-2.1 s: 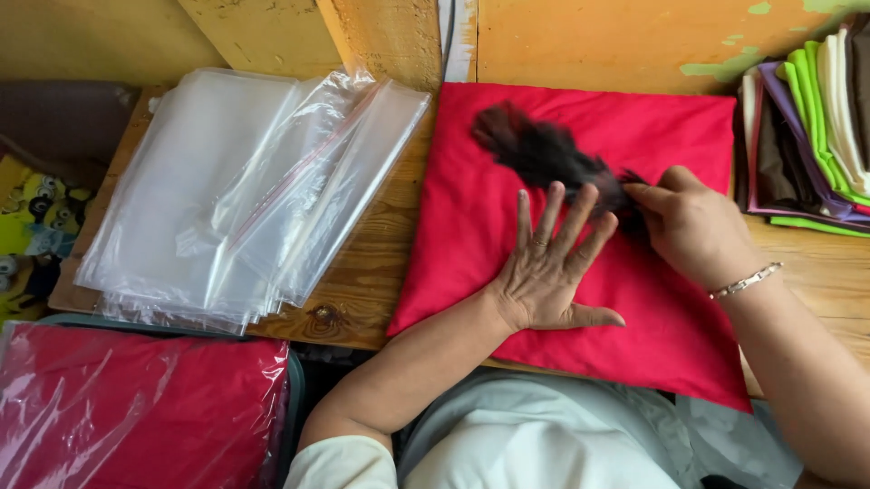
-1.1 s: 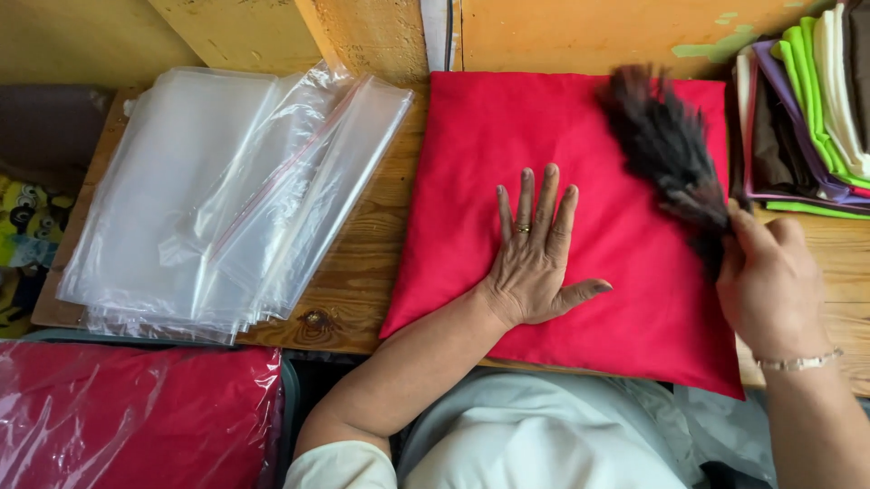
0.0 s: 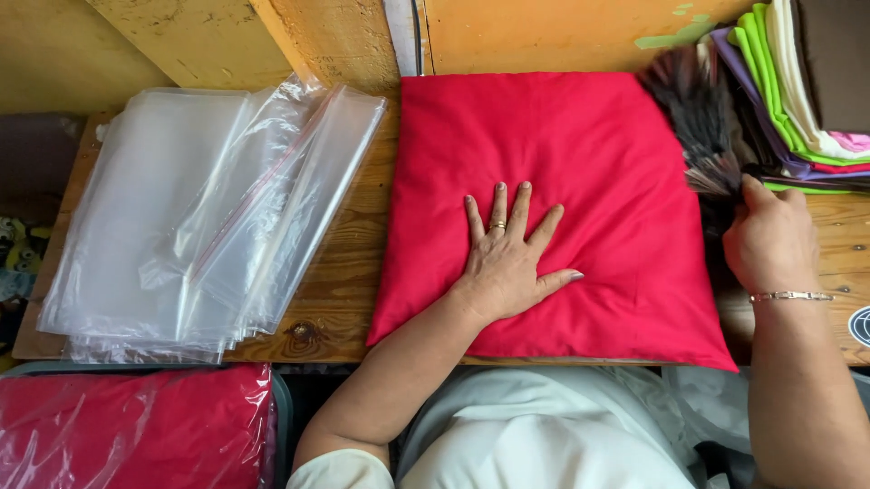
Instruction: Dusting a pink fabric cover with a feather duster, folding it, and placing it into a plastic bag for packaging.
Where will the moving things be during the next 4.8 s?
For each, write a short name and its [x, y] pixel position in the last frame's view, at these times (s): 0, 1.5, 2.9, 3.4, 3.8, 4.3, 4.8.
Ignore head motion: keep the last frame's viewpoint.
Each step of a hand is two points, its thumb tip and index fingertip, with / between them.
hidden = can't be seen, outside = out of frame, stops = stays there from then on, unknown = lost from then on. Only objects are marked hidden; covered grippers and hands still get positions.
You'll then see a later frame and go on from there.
pink fabric cushion cover: [544, 217] [519, 235] [495, 266] stops
black feather duster: [710, 163] [704, 180] stops
left hand: [578, 273]/[558, 207] [521, 187]/[512, 149] [531, 192]/[522, 166] [519, 217]/[519, 163] [518, 174]/[485, 142] [511, 215]/[500, 181] [514, 201]/[507, 158]
right hand: [739, 208]/[740, 173] [549, 167]/[560, 138] [585, 182]/[591, 177] [555, 234]/[553, 179] [580, 180]/[614, 191] [526, 207]/[528, 165] [526, 216]/[530, 167]

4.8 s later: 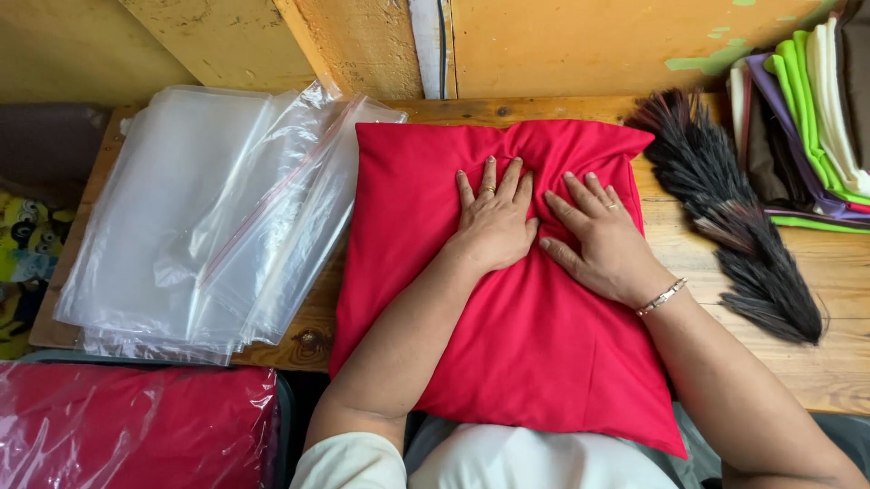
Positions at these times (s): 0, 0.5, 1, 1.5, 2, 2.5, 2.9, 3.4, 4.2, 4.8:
pink fabric cushion cover: [506, 283] [509, 280] [582, 261] [565, 259] [569, 258] [577, 257] [595, 270] [570, 259] [513, 266] [513, 266]
stack of clear plastic bags: [217, 224] [217, 224] [217, 224] [217, 224] [217, 224] [217, 224] [217, 224] [217, 224] [207, 215] [199, 222]
left hand: [532, 221]/[526, 176] [533, 210]/[524, 199] [551, 207]/[532, 160] [533, 206]/[528, 163] [535, 207]/[527, 161] [534, 203]/[522, 190] [592, 238]/[585, 202] [545, 269]/[532, 216] [279, 212]/[235, 198] [295, 224]/[268, 218]
right hand: [543, 237]/[550, 186] [601, 210]/[602, 190] [622, 198]/[661, 139] [534, 242]/[548, 188] [525, 346]/[524, 274] [658, 262]/[670, 262] [695, 266]/[705, 242] [588, 316]/[599, 247] [474, 281]/[457, 237] [377, 230]/[365, 201]

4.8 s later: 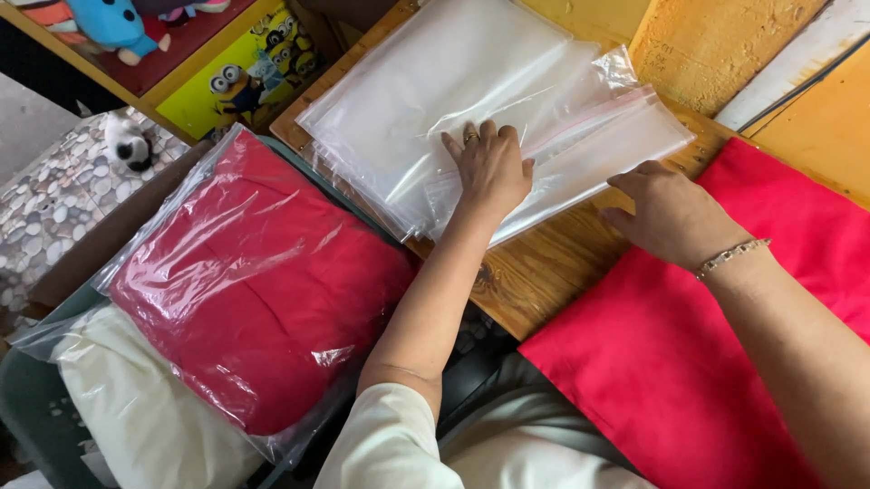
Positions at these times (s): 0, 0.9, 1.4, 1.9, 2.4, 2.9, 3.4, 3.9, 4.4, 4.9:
clear plastic zip bag: [578, 156] [608, 140] [600, 159] [611, 143] [606, 233] [665, 254] [695, 285] [715, 295] [736, 320] [725, 319]
stack of clear plastic bags: [476, 115] [478, 120] [472, 112] [476, 108] [476, 113] [480, 135] [491, 135] [483, 128] [490, 129] [465, 126]
left hand: [527, 165]/[510, 146] [563, 169]/[544, 165] [516, 128]/[495, 100] [572, 163]/[574, 153] [616, 174]/[619, 167] [598, 202]/[611, 182] [625, 204]/[612, 174] [583, 186]/[577, 151] [623, 217]/[622, 182] [558, 175]/[563, 157]
right hand: [605, 217]/[608, 185] [567, 148]/[563, 164] [587, 160]/[593, 167] [583, 162]/[596, 163] [628, 179]/[629, 177] [753, 193]/[731, 208] [767, 262]/[749, 253] [841, 297]/[832, 287] [861, 316]/[853, 295] outside

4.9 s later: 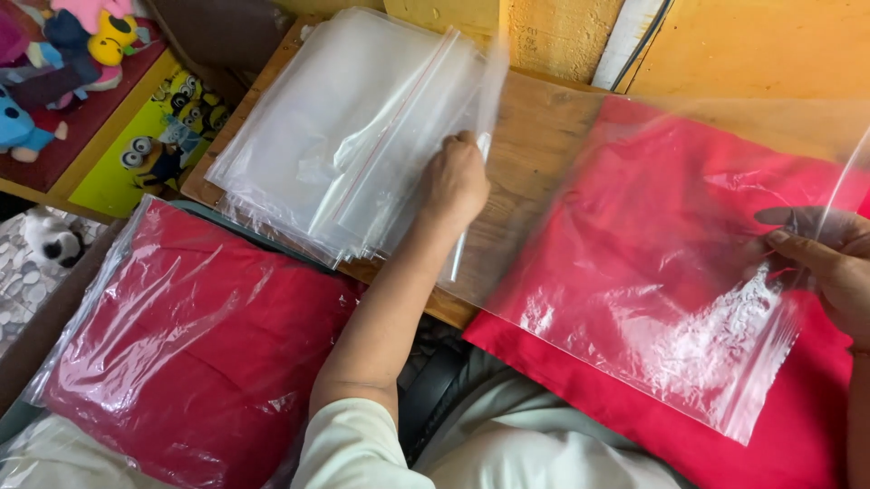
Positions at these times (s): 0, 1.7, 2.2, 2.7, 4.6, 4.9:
clear plastic zip bag: [652, 258] hidden hidden [666, 277] [700, 293] [624, 234]
stack of clear plastic bags: [360, 143] [354, 139] [373, 154] stops
left hand: [465, 166]/[465, 148] [454, 180]/[462, 161] [550, 200]/[515, 160] [506, 136]/[515, 127] [588, 218]/[577, 201] [495, 100]/[496, 64]

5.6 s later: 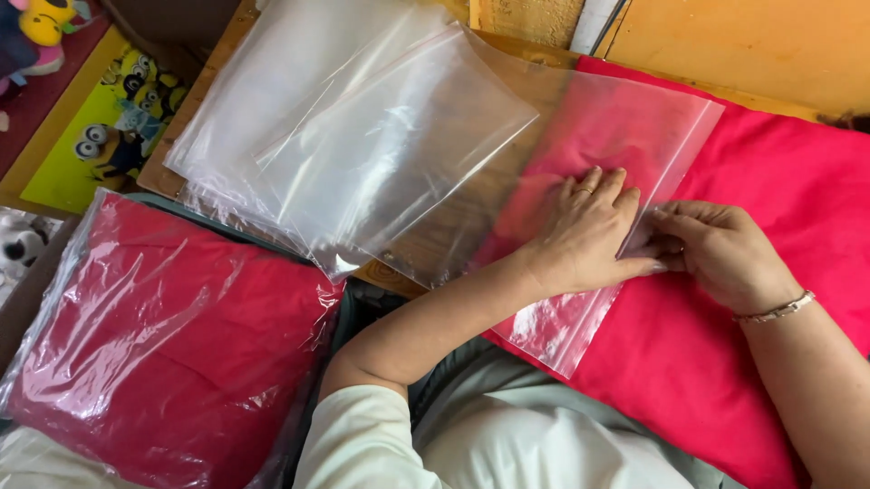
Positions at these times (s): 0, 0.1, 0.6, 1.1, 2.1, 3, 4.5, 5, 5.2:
pink fabric cushion cover: [693, 272] [693, 272] [693, 272] [693, 272] [700, 269] [712, 270] hidden hidden hidden
clear plastic zip bag: [557, 204] [557, 203] [563, 204] [564, 197] [562, 185] [570, 186] [554, 195] [542, 195] [535, 193]
left hand: [663, 265]/[632, 190] [650, 254]/[631, 199] [674, 230]/[636, 176] [600, 201]/[625, 186] [622, 220]/[673, 197] [645, 239]/[694, 217] [627, 212]/[629, 175] [634, 274]/[617, 243] [622, 247]/[610, 250]
right hand: [659, 218]/[640, 219] [649, 221]/[638, 229] [642, 224]/[637, 236] [621, 244]/[637, 244] [701, 141]/[732, 119] [719, 148]/[746, 136] unknown

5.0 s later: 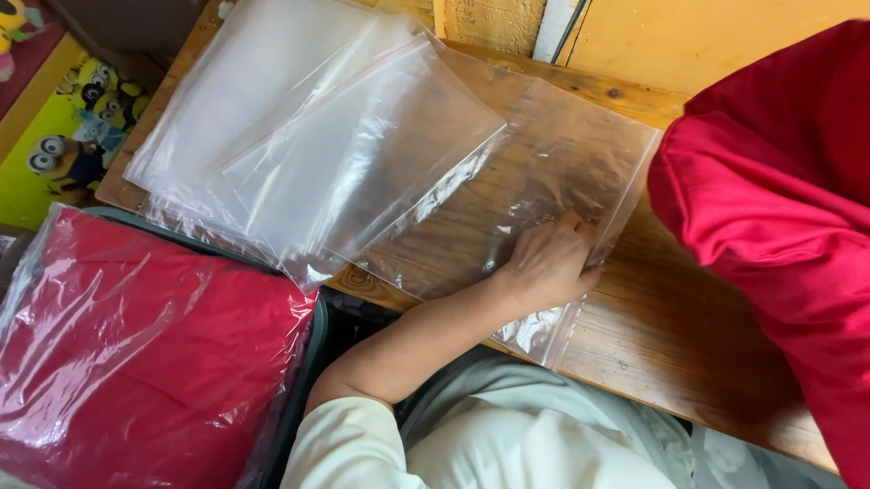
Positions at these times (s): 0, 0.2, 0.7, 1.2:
pink fabric cushion cover: hidden hidden [704, 315] [721, 287]
clear plastic zip bag: [510, 197] [503, 195] [509, 186] [528, 185]
left hand: [599, 271]/[582, 242] [586, 245]/[576, 249] [551, 196]/[572, 165] [602, 271]/[643, 239]

